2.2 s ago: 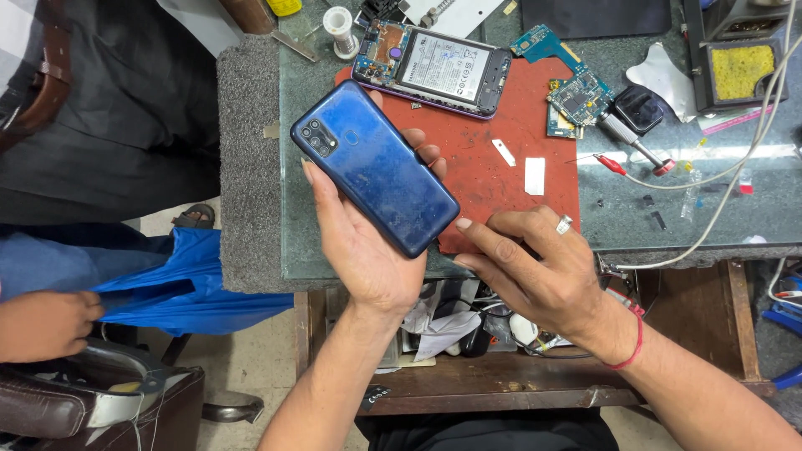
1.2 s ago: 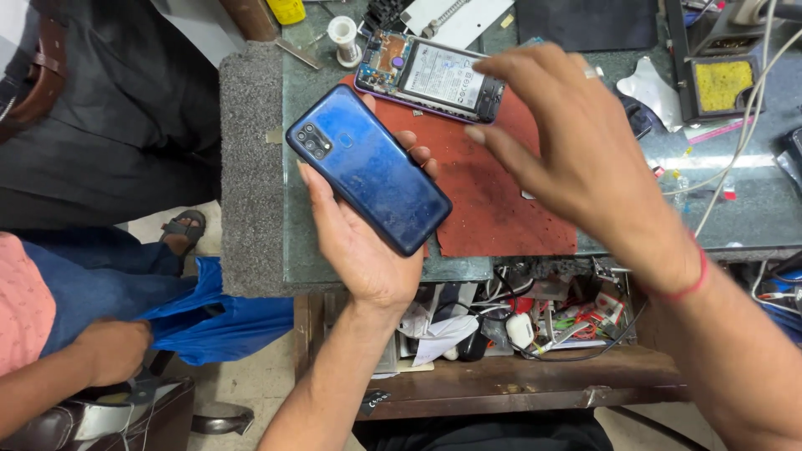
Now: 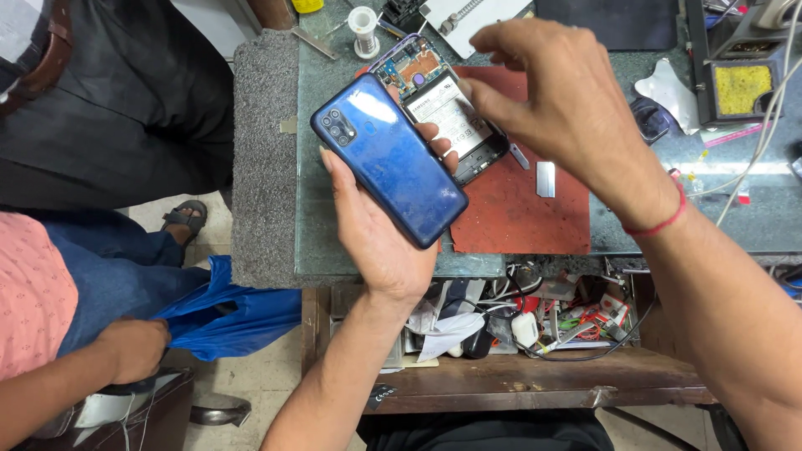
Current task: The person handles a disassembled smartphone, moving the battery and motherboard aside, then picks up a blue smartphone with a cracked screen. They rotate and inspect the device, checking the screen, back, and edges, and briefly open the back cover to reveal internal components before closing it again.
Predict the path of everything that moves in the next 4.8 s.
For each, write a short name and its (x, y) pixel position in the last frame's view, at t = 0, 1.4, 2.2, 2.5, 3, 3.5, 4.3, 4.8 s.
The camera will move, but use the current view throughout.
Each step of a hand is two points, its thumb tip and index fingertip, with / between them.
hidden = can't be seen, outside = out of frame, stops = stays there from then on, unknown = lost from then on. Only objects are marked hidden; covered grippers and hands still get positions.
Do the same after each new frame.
blue smartphone with cracked screen: (388, 160) (363, 161) (357, 161) (356, 162) (356, 161) (341, 172) (332, 168) (330, 164)
disassembled phone body with battery and motherboard: (444, 113) (438, 105) (512, 55) (539, 65) (538, 83) (531, 95) stops
left hand: (317, 159)/(386, 101) (297, 177)/(346, 106) (291, 176)/(341, 103) (289, 176)/(343, 105) (291, 179)/(338, 105) (276, 196)/(318, 116) (270, 185)/(321, 116) (268, 181)/(320, 114)
right hand: (471, 91)/(483, 50) (454, 159)/(465, 76) (515, 112)/(566, 31) (537, 122)/(590, 41) (531, 125)/(562, 66) (419, 156)/(423, 90) (476, 52)/outside (498, 51)/outside

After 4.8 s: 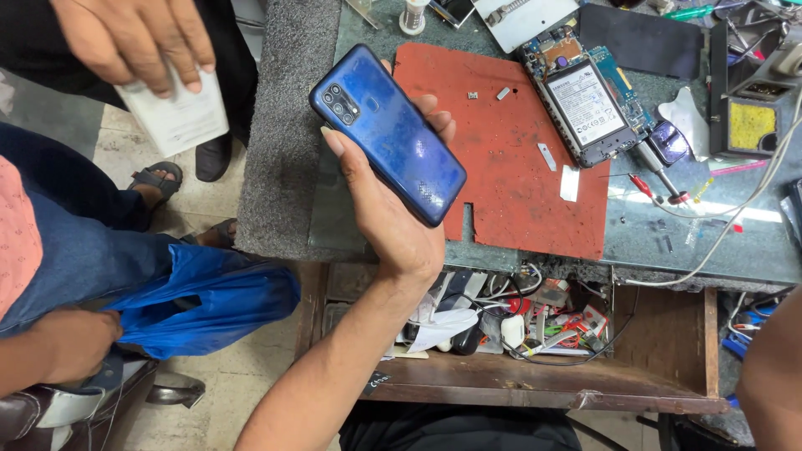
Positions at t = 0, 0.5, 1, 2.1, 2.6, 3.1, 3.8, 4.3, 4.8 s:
blue smartphone with cracked screen: (387, 135) (384, 140) (367, 137) (373, 138) (372, 139) (373, 134) (387, 141) (392, 136) (409, 132)
disassembled phone body with battery and motherboard: (578, 98) (578, 98) (578, 98) (578, 98) (578, 98) (578, 98) (578, 98) (578, 98) (598, 94)
purple phone back cover: hidden (498, 117) (485, 148) (493, 156) (493, 156) (493, 156) (485, 104) (489, 84) (489, 84)
left hand: (325, 142)/(381, 82) (316, 149)/(372, 79) (306, 162)/(352, 83) (307, 164)/(357, 83) (310, 159)/(352, 75) (312, 154)/(358, 79) (325, 155)/(373, 81) (326, 147)/(383, 77) (343, 140)/(404, 82)
right hand: (606, 41)/outside (497, 163)/(497, 102) (486, 185)/(490, 136) (486, 101)/(493, 96) (561, 4)/(552, 17) (590, 21)/(603, 17) (492, 152)/(521, 70) (548, 120)/(585, 45) (570, 137)/(638, 49)

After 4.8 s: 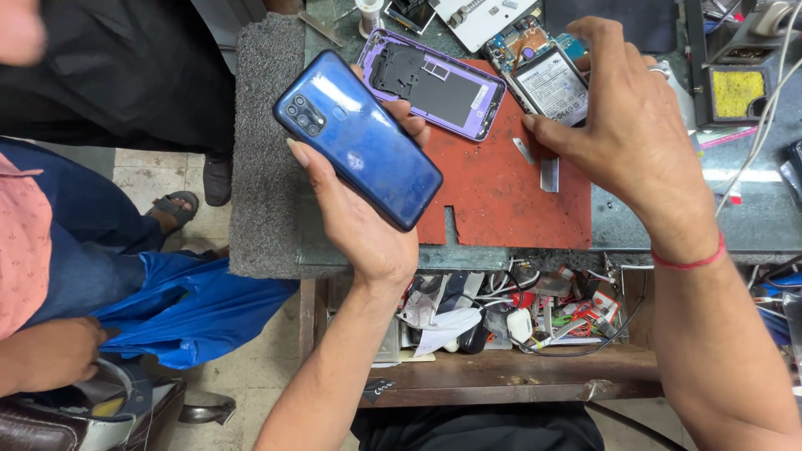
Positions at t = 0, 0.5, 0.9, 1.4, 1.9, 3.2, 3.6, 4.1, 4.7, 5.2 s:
blue smartphone with cracked screen: (358, 140) (367, 140) (390, 138) (409, 138) (431, 147) (472, 153) (466, 149) (472, 150) stops
disassembled phone body with battery and motherboard: (546, 79) (534, 38) (528, 24) (528, 31) stops
left hand: (292, 156)/(350, 93) (300, 151)/(367, 88) (317, 133)/(404, 82) (341, 125)/(429, 89) (385, 138)/(416, 84) (501, 157)/(399, 71) (491, 150)/(379, 73) (508, 156)/(394, 71) (509, 158)/(399, 71) (509, 160)/(401, 70)
right hand: (530, 124)/(580, 29) (536, 91)/(593, 9) (522, 70)/(566, 1) (507, 197)/(529, 169) (476, 253)/(516, 188) (522, 211)/(535, 181) (547, 201)/(547, 176) (522, 218)/(561, 178) (524, 216)/(550, 178) (523, 217)/(542, 195)

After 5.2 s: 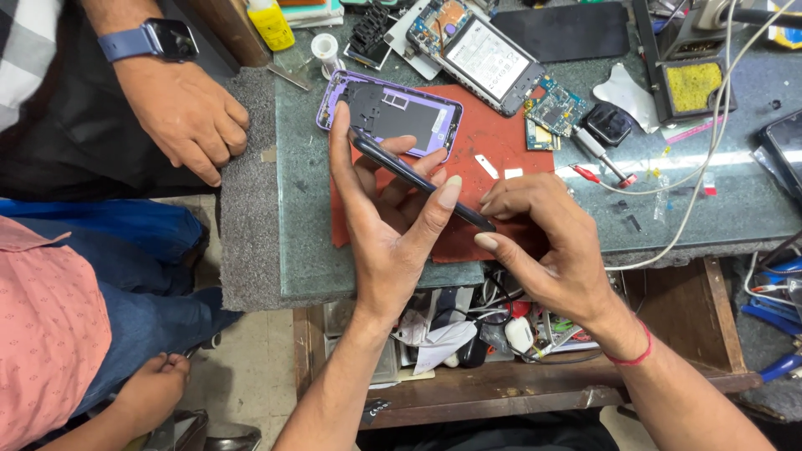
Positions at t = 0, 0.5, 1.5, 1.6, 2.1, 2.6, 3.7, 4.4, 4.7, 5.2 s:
blue smartphone with cracked screen: (422, 182) (424, 186) (422, 183) (422, 181) (420, 182) (414, 176) (408, 181) (387, 174) stops
left hand: (453, 187)/(342, 115) (427, 182)/(345, 113) (424, 179)/(343, 112) (425, 179)/(345, 112) (423, 181)/(343, 114) (421, 178)/(337, 121) (416, 183)/(331, 123) (376, 170)/(294, 132) (373, 174)/(297, 128) (372, 175)/(297, 126)
right hand: (481, 237)/(495, 214) (478, 241)/(495, 217) (480, 239)/(497, 214) (478, 238)/(496, 216) (475, 240)/(495, 217) (474, 231)/(497, 201) (469, 239)/(477, 202) (491, 216)/(472, 153) (475, 210)/(455, 153) (444, 201)/(453, 162)

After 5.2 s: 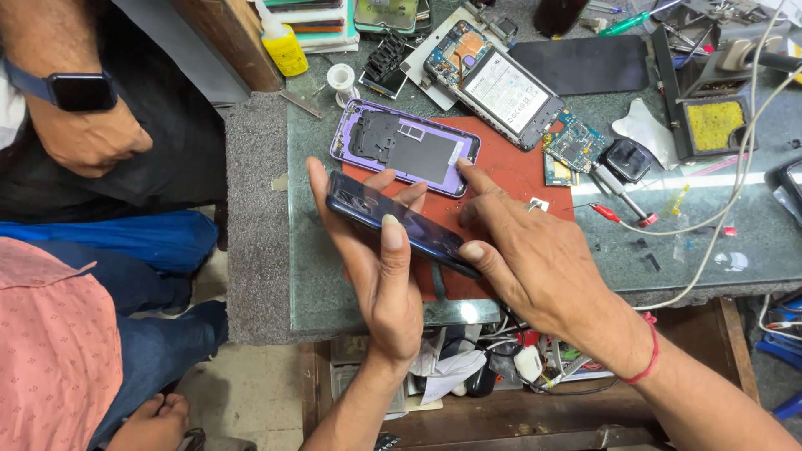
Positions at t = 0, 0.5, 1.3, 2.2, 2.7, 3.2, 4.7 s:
blue smartphone with cracked screen: (406, 225) (408, 223) (413, 224) (415, 221) (422, 219) (441, 181) (440, 186)
left hand: (390, 224)/(312, 166) (392, 221)/(316, 167) (397, 221)/(321, 164) (403, 221)/(326, 157) (430, 229)/(329, 159) (429, 210)/(351, 152) (431, 211)/(356, 157)
right hand: (461, 246)/(470, 203) (458, 244)/(475, 217) (463, 317)/(512, 306) (499, 283)/(491, 225) (487, 278)/(476, 236) (514, 232)/(502, 211) (509, 233)/(497, 219)

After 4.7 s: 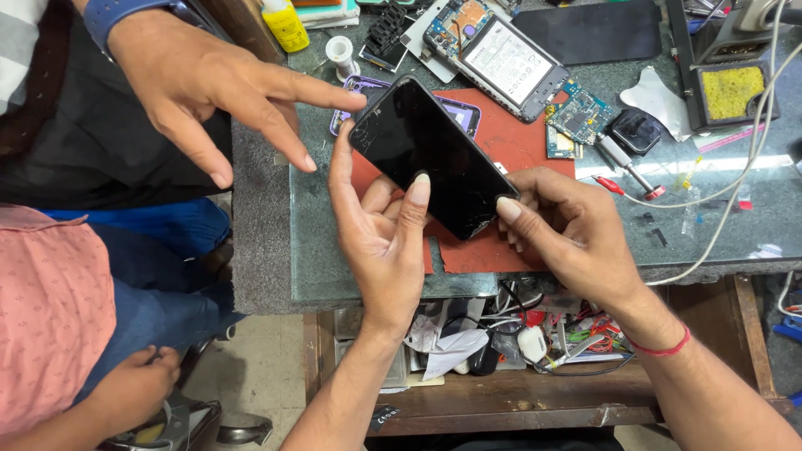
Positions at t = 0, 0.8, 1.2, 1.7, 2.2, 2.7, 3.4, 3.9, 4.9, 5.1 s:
blue smartphone with cracked screen: (434, 158) (431, 156) (434, 158) (440, 159) (445, 163) (447, 163) (403, 168) (409, 167) stops
left hand: (423, 182)/(347, 128) (426, 182)/(350, 123) (426, 183)/(352, 122) (430, 182)/(356, 121) (433, 184)/(362, 119) (433, 184)/(362, 120) (389, 185)/(345, 140) (395, 183)/(352, 139) stops
right hand: (506, 206)/(495, 193) (457, 250)/(500, 186) (453, 257)/(483, 182) (462, 240)/(499, 162) (492, 213)/(498, 164) (493, 215)/(502, 164) (459, 268)/(466, 201) stops

